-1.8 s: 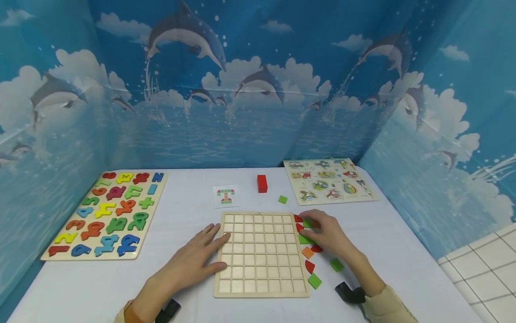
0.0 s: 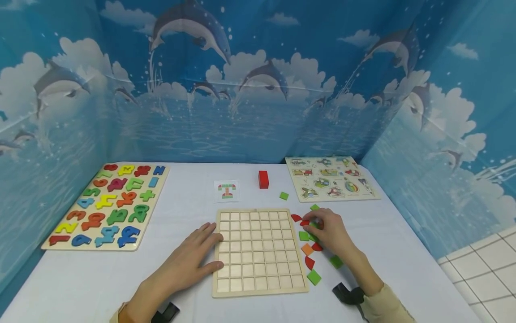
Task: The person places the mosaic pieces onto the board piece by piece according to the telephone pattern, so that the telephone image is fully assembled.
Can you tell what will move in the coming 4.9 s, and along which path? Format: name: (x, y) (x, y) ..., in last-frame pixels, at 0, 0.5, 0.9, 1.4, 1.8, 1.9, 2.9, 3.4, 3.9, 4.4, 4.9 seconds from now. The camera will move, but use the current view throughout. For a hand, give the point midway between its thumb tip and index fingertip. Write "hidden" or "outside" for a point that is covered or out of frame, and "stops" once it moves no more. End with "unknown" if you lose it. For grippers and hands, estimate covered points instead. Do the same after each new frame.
red quarter-circle tile: (304, 223) (306, 222) (295, 218) (265, 222) (252, 225) (247, 226) (235, 225) stops
right hand: (311, 224) (311, 224) (301, 218) (274, 221) (261, 222) (253, 220) (247, 219) (282, 197) (289, 199) (287, 202) (288, 204)

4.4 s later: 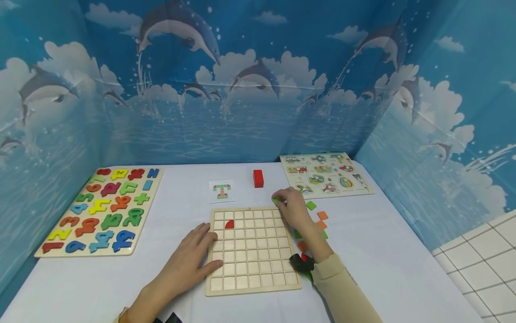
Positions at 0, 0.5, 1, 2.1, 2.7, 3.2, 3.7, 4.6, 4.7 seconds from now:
green square tile: (276, 200) (276, 202) (274, 202) (238, 224) stops
green square tile: (311, 205) (311, 205) (311, 205) (311, 205) (311, 205) (311, 205) (311, 205) (308, 204) (302, 201)
right hand: (282, 200) (283, 202) (280, 198) (247, 222) (268, 202) (315, 192) (321, 203) (315, 202) (310, 200)

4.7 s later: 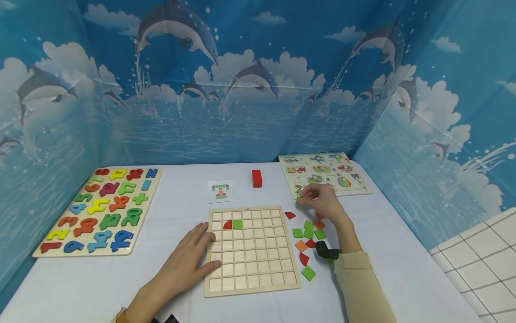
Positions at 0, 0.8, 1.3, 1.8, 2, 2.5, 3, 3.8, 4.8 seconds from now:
green square tile: (300, 201) (253, 219) (246, 223) stops
red quarter-circle tile: (290, 215) (290, 215) (290, 215) (290, 215) (290, 215) (288, 215) (287, 212) (269, 219) (268, 223)
right hand: (308, 200) (262, 215) (256, 220) (280, 206) (291, 205) (295, 217) (297, 212) (277, 216) (284, 211)

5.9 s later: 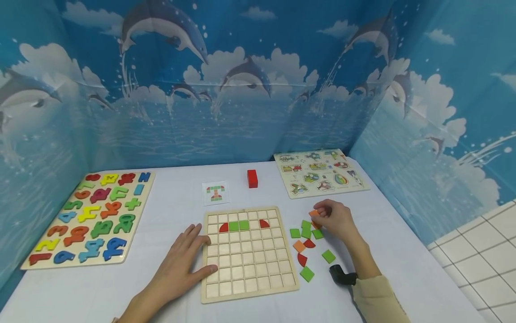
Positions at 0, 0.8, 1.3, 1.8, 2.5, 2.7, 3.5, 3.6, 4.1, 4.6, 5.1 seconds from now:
orange square tile: (314, 214) (291, 215) (255, 229) (244, 234) stops
green square tile: (295, 233) (295, 233) (295, 233) (295, 233) (295, 233) (295, 233) (295, 233) (295, 233) (291, 228) (269, 221) (255, 221)
right hand: (322, 214) (299, 212) (264, 227) (252, 231) (251, 233) (252, 237) (299, 229) (301, 231) (299, 230) (278, 218) (263, 217)

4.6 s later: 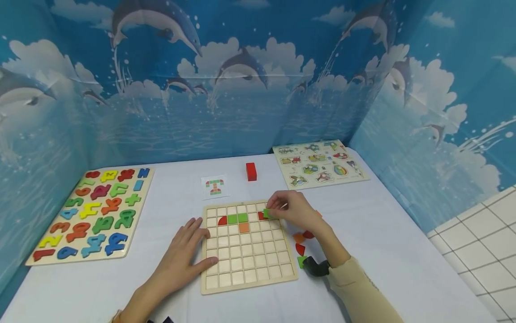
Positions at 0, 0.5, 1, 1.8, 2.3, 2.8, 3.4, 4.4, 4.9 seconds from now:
green square tile: (268, 214) (254, 214) stops
orange square tile: (316, 215) (316, 215) (316, 215) (316, 215) (316, 215) (316, 215) (314, 216) (268, 226) (246, 236)
right hand: (277, 211) (262, 210) (259, 213) (265, 209) (303, 209) (321, 214) (319, 215) (275, 225) (254, 234)

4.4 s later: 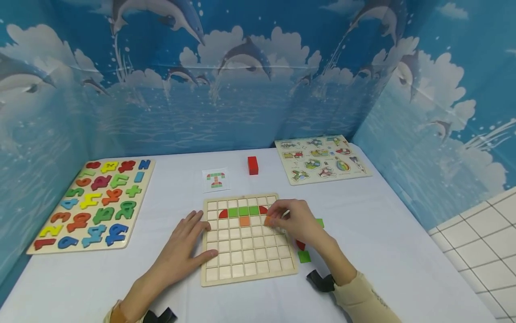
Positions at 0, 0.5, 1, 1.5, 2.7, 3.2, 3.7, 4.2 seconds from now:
orange square tile: (269, 221) (247, 231) stops
green square tile: (306, 211) (306, 211) (306, 211) hidden (297, 209) (275, 215) (265, 218) (265, 219)
right hand: (277, 220) (255, 229) (255, 232) (279, 211) (305, 206) (284, 212) (274, 215) (276, 216)

